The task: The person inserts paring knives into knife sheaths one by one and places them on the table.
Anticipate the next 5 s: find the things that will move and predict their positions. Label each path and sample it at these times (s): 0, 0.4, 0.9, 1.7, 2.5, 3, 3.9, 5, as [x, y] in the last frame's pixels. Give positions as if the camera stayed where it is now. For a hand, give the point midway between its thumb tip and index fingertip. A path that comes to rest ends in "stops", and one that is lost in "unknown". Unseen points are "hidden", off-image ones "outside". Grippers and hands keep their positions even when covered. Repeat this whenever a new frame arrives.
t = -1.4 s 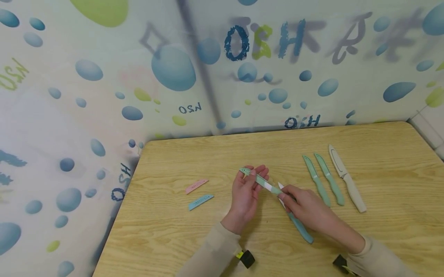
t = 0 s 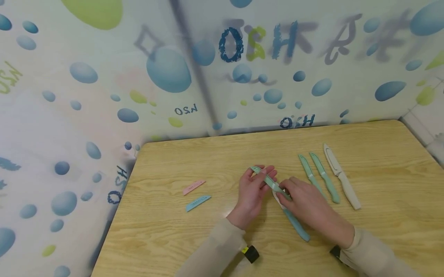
green paring knife: [278, 189] [292, 181] [300, 180] stops
green knife sheath: [262, 175] [283, 165] [293, 165] stops
blue knife sheath: [198, 203] [198, 203] [198, 203] [198, 203] [198, 203] [198, 203] [200, 200] [209, 182]
left hand: [261, 168] [252, 168] [237, 170] [217, 170] [197, 165] [198, 177] [200, 201] [210, 175]
right hand: [275, 193] [291, 187] [302, 187] [301, 186] [293, 182] [296, 183] [297, 185] [287, 206]

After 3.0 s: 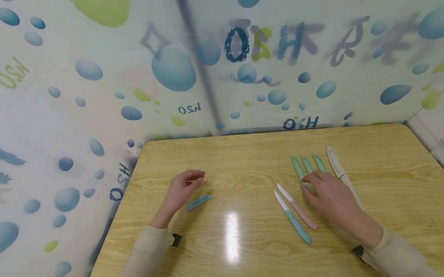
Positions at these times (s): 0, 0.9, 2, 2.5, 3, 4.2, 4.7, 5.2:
blue paring knife: [292, 217] [292, 217] [292, 217] [291, 216] [290, 215] [295, 201] [295, 198] [293, 198]
blue knife sheath: [199, 202] [203, 199] [213, 181] [221, 176] [228, 175] [236, 177] [239, 177] [245, 176]
left hand: [200, 177] [202, 201] [213, 174] [218, 168] [225, 167] [229, 165] [233, 168] [237, 167]
right hand: [299, 185] [300, 186] [289, 208] [289, 218] [288, 219] [287, 202] [287, 198] [285, 198]

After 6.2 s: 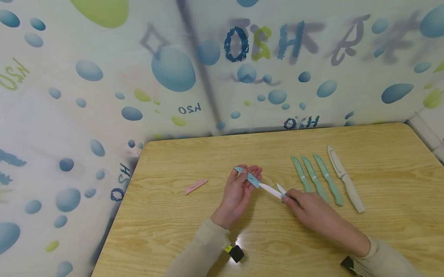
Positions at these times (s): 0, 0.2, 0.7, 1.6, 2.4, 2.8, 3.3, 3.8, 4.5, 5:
blue paring knife: [286, 198] [286, 199] [285, 199] [282, 198] [281, 196] [280, 195] [278, 194] [279, 194] [280, 192] [290, 183]
blue knife sheath: [249, 177] [250, 177] [251, 176] [255, 177] [259, 178] [260, 178] [261, 179] [263, 181] [263, 177] [279, 167]
left hand: [242, 167] [243, 168] [245, 167] [249, 168] [253, 169] [254, 169] [256, 171] [257, 172] [259, 168] [249, 171]
right hand: [278, 200] [279, 200] [278, 200] [277, 201] [275, 199] [274, 198] [273, 197] [273, 197] [277, 196] [289, 190]

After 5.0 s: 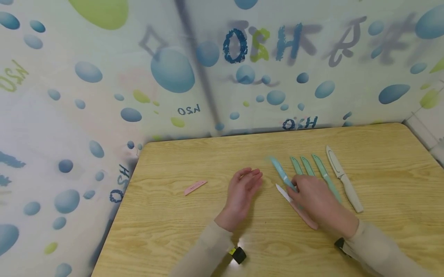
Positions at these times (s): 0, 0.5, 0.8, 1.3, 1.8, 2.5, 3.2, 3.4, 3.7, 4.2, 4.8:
pink knife sheath: [196, 188] [196, 188] [196, 188] [196, 188] [196, 188] [196, 186] [197, 184] [196, 180] [194, 171] [196, 168] [206, 173]
left hand: [248, 171] [238, 174] [237, 176] [228, 175] [216, 170] [200, 176] [196, 183] [195, 178] [193, 169] [195, 162] [203, 166]
right hand: [288, 190] [291, 189] [290, 189] [289, 188] [288, 190] [294, 190] [302, 185] [302, 188] [299, 195] [298, 198] [292, 202]

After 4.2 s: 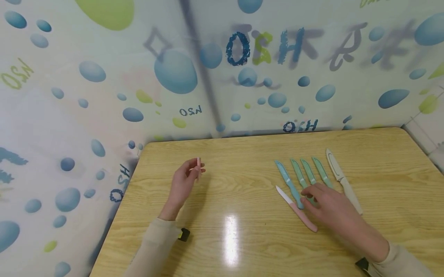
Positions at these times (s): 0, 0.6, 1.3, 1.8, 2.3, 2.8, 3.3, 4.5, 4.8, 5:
pink paring knife: [296, 209] [296, 209] [296, 208] [295, 211] [301, 203] [301, 191] [291, 196] [281, 200] stops
pink knife sheath: [199, 168] [208, 174] [214, 176] [214, 177] [218, 176] [223, 175] [235, 176] [246, 176] stops
left hand: [196, 162] [204, 166] [210, 169] [210, 169] [213, 168] [220, 167] [231, 169] [244, 170] stops
right hand: [298, 199] [293, 204] [294, 213] [293, 215] [297, 207] [296, 192] [285, 198] [274, 202] stops

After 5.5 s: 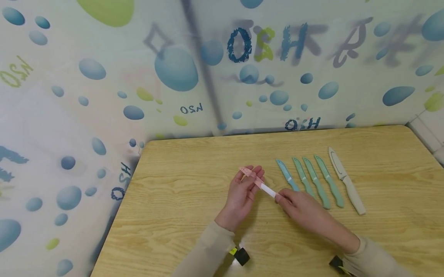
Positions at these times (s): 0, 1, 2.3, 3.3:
pink knife sheath: [253, 176] [255, 177] [260, 181] [258, 180]
left hand: [250, 169] [252, 170] [259, 175] [257, 174]

